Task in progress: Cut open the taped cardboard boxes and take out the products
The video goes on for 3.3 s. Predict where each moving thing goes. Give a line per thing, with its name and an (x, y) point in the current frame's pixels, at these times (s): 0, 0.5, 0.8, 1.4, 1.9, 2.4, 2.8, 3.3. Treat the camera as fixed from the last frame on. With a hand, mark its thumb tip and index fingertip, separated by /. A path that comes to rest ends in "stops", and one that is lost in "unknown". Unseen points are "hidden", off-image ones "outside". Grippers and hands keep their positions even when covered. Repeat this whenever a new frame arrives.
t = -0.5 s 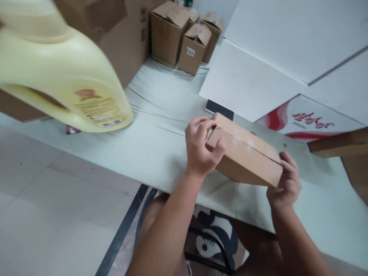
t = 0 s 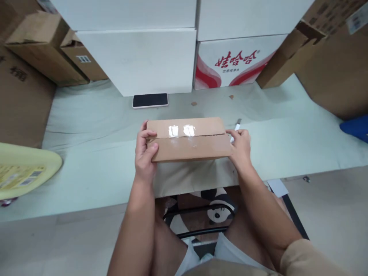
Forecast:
brown cardboard box with tape strips: (189, 140) (206, 151) (206, 153) (208, 153) (210, 152) (212, 153) (211, 152) (216, 158)
white utility knife: (236, 129) (257, 122) (304, 103) (245, 171) (242, 170) (243, 138) (243, 127) (249, 128)
left hand: (157, 145)/(153, 136) (178, 160)/(166, 147) (177, 162)/(168, 148) (183, 166)/(174, 151) (184, 165)/(175, 148) (177, 166)/(165, 142) (173, 156)/(165, 149) (153, 164)/(186, 163)
right hand: (225, 135)/(224, 133) (265, 133)/(252, 121) (360, 149)/(327, 103) (243, 179)/(232, 172) (237, 171)/(228, 169) unknown

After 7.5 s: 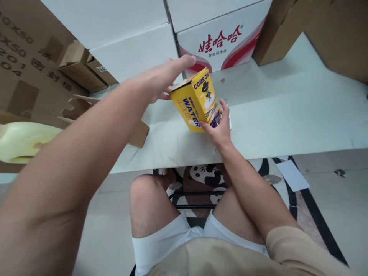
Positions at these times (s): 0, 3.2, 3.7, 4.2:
brown cardboard box with tape strips: (118, 125) (118, 125) (118, 125) (91, 126)
yellow product carton: (195, 101) (253, 46) stops
right hand: (198, 122)/(218, 99) (252, 73)/(254, 70) (219, 91)/(218, 89) (116, 131)/(116, 132)

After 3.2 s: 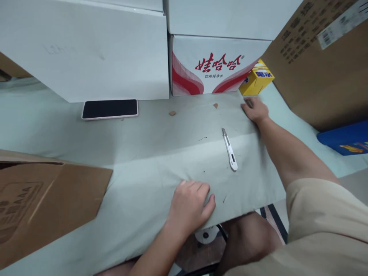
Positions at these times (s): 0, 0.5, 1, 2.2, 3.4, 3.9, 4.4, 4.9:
brown cardboard box with tape strips: (46, 203) (46, 203) outside (286, 91) hidden (261, 82) stops
brown cardboard box with barcode label: outside outside outside outside outside outside outside (79, 179)
left hand: (210, 195)/(205, 198) (213, 198)/(210, 200) (200, 208)/(206, 208) (204, 202)/(202, 203) (203, 192)/(201, 203) (133, 198)/(114, 222) unknown
right hand: (243, 104)/(244, 102) (222, 122)/(222, 120) (12, 241)/(12, 243) (311, 116)/(322, 111) unknown

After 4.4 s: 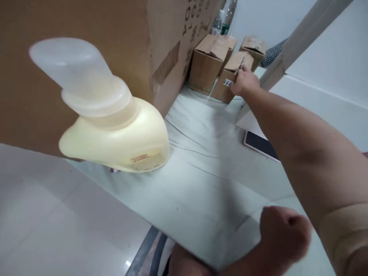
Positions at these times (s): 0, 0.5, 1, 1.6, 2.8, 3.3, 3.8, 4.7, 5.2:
brown cardboard box with barcode label: (232, 77) (286, 197) outside outside outside outside outside outside outside
right hand: (228, 85)/(234, 75) (364, 257)/(356, 219) outside outside outside unknown

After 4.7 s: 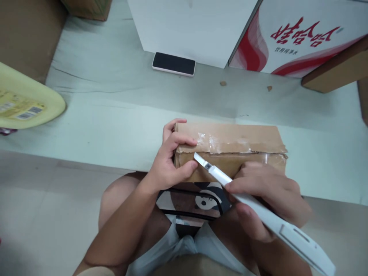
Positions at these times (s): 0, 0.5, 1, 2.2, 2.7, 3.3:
white utility knife: (262, 212) (264, 212) (256, 207) hidden (274, 125) (269, 132)
brown cardboard box with barcode label: (230, 151) (230, 152) (234, 149) (224, 138) (213, 139) (202, 141)
left hand: (198, 164)/(195, 146) (198, 164)/(196, 146) (202, 166)/(198, 145) (189, 150)/(184, 119) (191, 127)/(183, 135) (129, 136)/(151, 142)
right hand: (232, 204)/(224, 196) (233, 201)/(224, 197) (222, 194)/(216, 189) unknown

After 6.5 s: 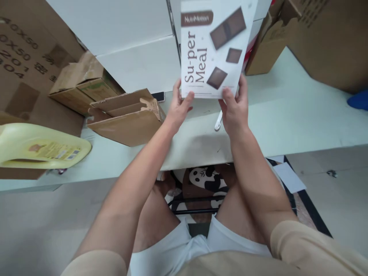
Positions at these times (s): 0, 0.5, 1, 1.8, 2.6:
white Super Meal carton: (214, 48) (210, 19) (277, 98) (265, 73) hidden
left hand: (189, 89)/(183, 78) (157, 87)/(136, 41) (200, 148)/(197, 154) (205, 144)/(197, 153) (206, 139)/(201, 147)
right hand: (220, 87)/(230, 71) (209, 69)/(242, 32) (286, 102)/(297, 97) (257, 88)/(270, 80) unknown

